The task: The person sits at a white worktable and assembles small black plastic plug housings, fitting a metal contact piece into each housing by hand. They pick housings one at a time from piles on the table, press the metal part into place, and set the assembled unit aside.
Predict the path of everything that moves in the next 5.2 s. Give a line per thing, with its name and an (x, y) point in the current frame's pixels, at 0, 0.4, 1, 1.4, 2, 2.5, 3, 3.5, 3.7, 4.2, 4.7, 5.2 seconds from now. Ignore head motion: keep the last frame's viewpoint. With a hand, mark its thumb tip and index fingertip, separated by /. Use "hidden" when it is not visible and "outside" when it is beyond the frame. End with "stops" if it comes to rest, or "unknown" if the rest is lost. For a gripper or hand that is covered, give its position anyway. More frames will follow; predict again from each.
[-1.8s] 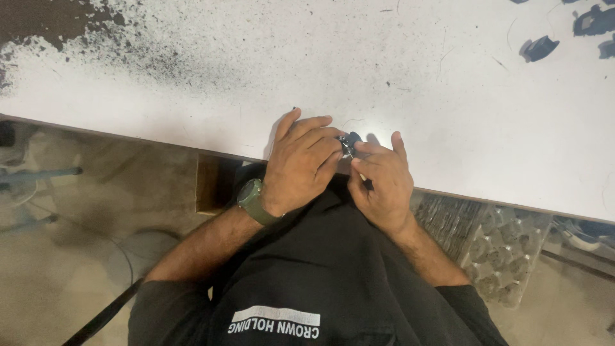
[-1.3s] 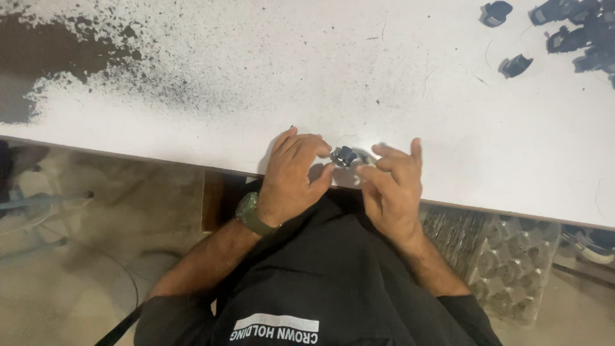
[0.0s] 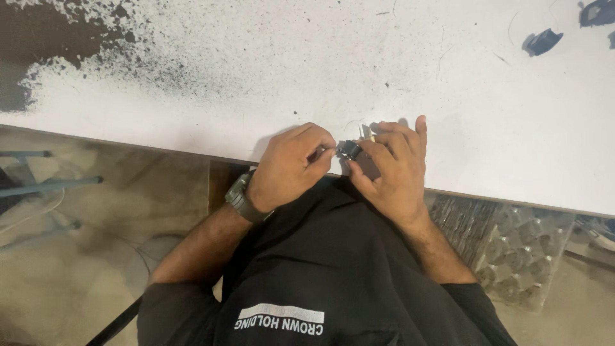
small blade with taped handle: (370, 135) (372, 129) (362, 173) (455, 107) (435, 116) (414, 126) (417, 127) (379, 128) (379, 135) (371, 166) (366, 171) (368, 174)
small black plastic housing: (350, 150) (349, 147) (352, 151) (451, 90) (553, 45) stops
small black plastic housing: hidden hidden hidden hidden hidden (329, 113) (331, 118) (357, 146) stops
left hand: (331, 153)/(330, 148) (333, 155)/(324, 152) (340, 163)/(331, 159) (301, 123)/(295, 114) (275, 1)/outside (340, 128)/(333, 73) (343, 133)/(349, 112) (344, 156)/(352, 147) (344, 158)/(350, 148) (339, 161)/(342, 153) (347, 166)/(347, 159) (340, 158)/(340, 154)
right hand: (352, 163)/(360, 145) (356, 162)/(363, 140) (355, 168)/(360, 162) (443, 116)/(455, 105) (436, 125)/(448, 110) (415, 134)/(422, 119) (419, 134)/(423, 124) (360, 162)/(366, 137) (355, 160)/(369, 145) (364, 167)/(373, 161) (361, 166)/(365, 161) (361, 167)/(364, 164)

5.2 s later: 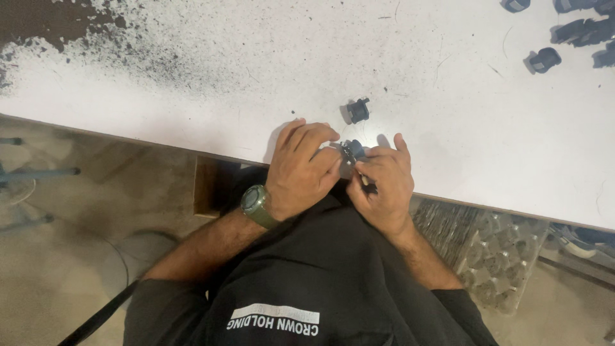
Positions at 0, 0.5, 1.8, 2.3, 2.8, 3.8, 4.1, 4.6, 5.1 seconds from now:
small blade with taped handle: (362, 177) (362, 178) (363, 179) (363, 176) (367, 164) (375, 140) stops
small black plastic housing: (353, 150) (353, 151) (351, 149) (351, 150) (348, 153) (360, 153) (359, 154) (356, 162) (356, 155)
left hand: (336, 160)/(336, 156) (344, 166)/(345, 159) (336, 163)/(339, 153) (336, 161)/(338, 153) (328, 160)/(328, 151) (346, 175)/(346, 143) (343, 164)/(345, 150) (337, 160)/(343, 152) (314, 177)/(317, 160)
right hand: (356, 170)/(360, 167) (355, 171)/(359, 166) (357, 170)/(358, 169) (357, 168)/(359, 168) (346, 177)/(346, 174) (359, 166)/(371, 151) (358, 167)/(369, 153) (353, 172)/(361, 155) (354, 168)/(366, 152)

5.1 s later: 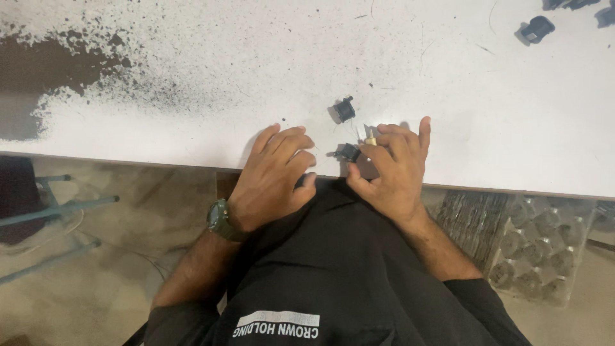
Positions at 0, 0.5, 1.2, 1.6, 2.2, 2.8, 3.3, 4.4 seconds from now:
small blade with taped handle: (369, 138) (368, 139) (367, 140) (366, 134) (370, 175) (442, 124) (416, 128) (359, 136)
small black plastic housing: (349, 153) (349, 156) (349, 155) (348, 151) (357, 149) (480, 77) (529, 53) (529, 53)
small black plastic housing: (344, 110) (344, 110) (344, 110) (344, 110) (344, 110) (344, 110) (328, 145) (338, 148)
left hand: (312, 179)/(311, 163) (336, 161)/(336, 152) (338, 157)/(337, 151) (331, 157)/(327, 153) (345, 160)/(337, 158) (359, 122)/(322, 105) (332, 156)/(329, 137) (321, 165)/(319, 158)
right hand: (353, 166)/(362, 149) (351, 169)/(358, 149) (350, 168)/(358, 150) (356, 166)/(362, 147) (362, 169)/(366, 164) (444, 134)/(459, 125) (418, 146)/(410, 140) (339, 163)/(353, 147)

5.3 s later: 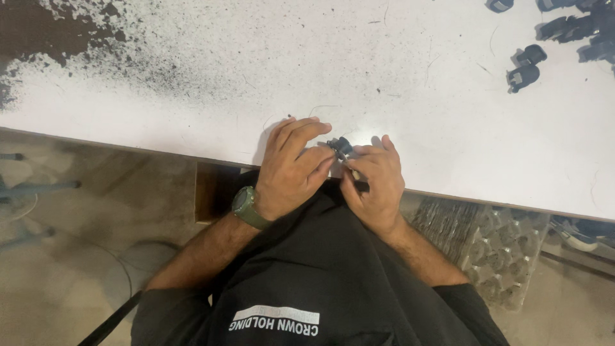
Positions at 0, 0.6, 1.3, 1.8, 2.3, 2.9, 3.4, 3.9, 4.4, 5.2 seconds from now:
small blade with taped handle: (349, 171) (351, 173) (353, 171) (363, 149) (360, 134) (360, 135) (348, 136) (351, 134) (355, 128) (359, 126)
left hand: (329, 161)/(327, 155) (330, 158)/(326, 154) (329, 159)/(332, 149) (326, 157)/(323, 140) (321, 154)/(321, 147) (329, 154)/(329, 147) (317, 141)/(317, 136) (323, 155)/(322, 147) (254, 125)/(251, 116) (211, 156)/(234, 74)
right hand: (346, 169)/(352, 162) (346, 169)/(350, 163) (350, 164)/(348, 162) (361, 156)/(358, 152) (345, 163)/(355, 145) (343, 163)/(355, 148) (336, 169)/(342, 148) (337, 165)/(346, 145) (339, 156)/(354, 139) (334, 159)/(357, 136)

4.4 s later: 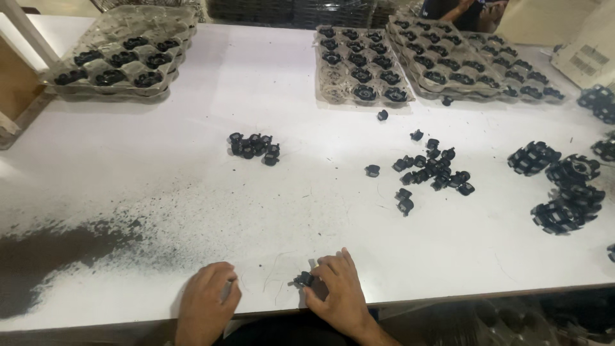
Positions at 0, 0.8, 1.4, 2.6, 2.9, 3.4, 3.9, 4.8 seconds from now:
small blade with taped handle: (313, 264) (316, 262) (314, 262) (313, 264) (312, 267) (313, 271) (312, 274) (329, 305)
small black plastic housing: (304, 280) (311, 278) (309, 279) (307, 283) (303, 286) (303, 289) (305, 293) (317, 291)
left hand: (234, 282)/(231, 275) (206, 294)/(220, 240) (237, 263)/(222, 282) (293, 293)/(298, 255) (286, 285)/(287, 274) (290, 291)/(288, 282) (295, 286)/(294, 280) (311, 297)/(304, 295)
right hand: (308, 291)/(315, 273) (304, 295)/(317, 270) (302, 294)/(314, 270) (305, 293)/(312, 272) (304, 297)/(310, 274) (305, 300)/(312, 279) (306, 303)/(309, 282) (321, 300)/(325, 293)

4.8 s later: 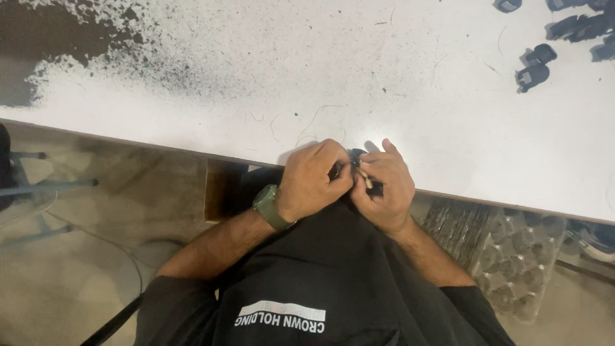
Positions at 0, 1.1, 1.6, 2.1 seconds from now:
small blade with taped handle: (366, 179) (485, 128) (438, 123) (443, 93)
small black plastic housing: (356, 158) (526, 37) stops
left hand: (349, 167)/(341, 163) (299, 145)/(301, 141) (342, 128)/(336, 135) (216, 160)/(209, 155)
right hand: (359, 170)/(366, 166) (481, 133)/(500, 124) (451, 136)/(443, 125) (450, 111)/(443, 100)

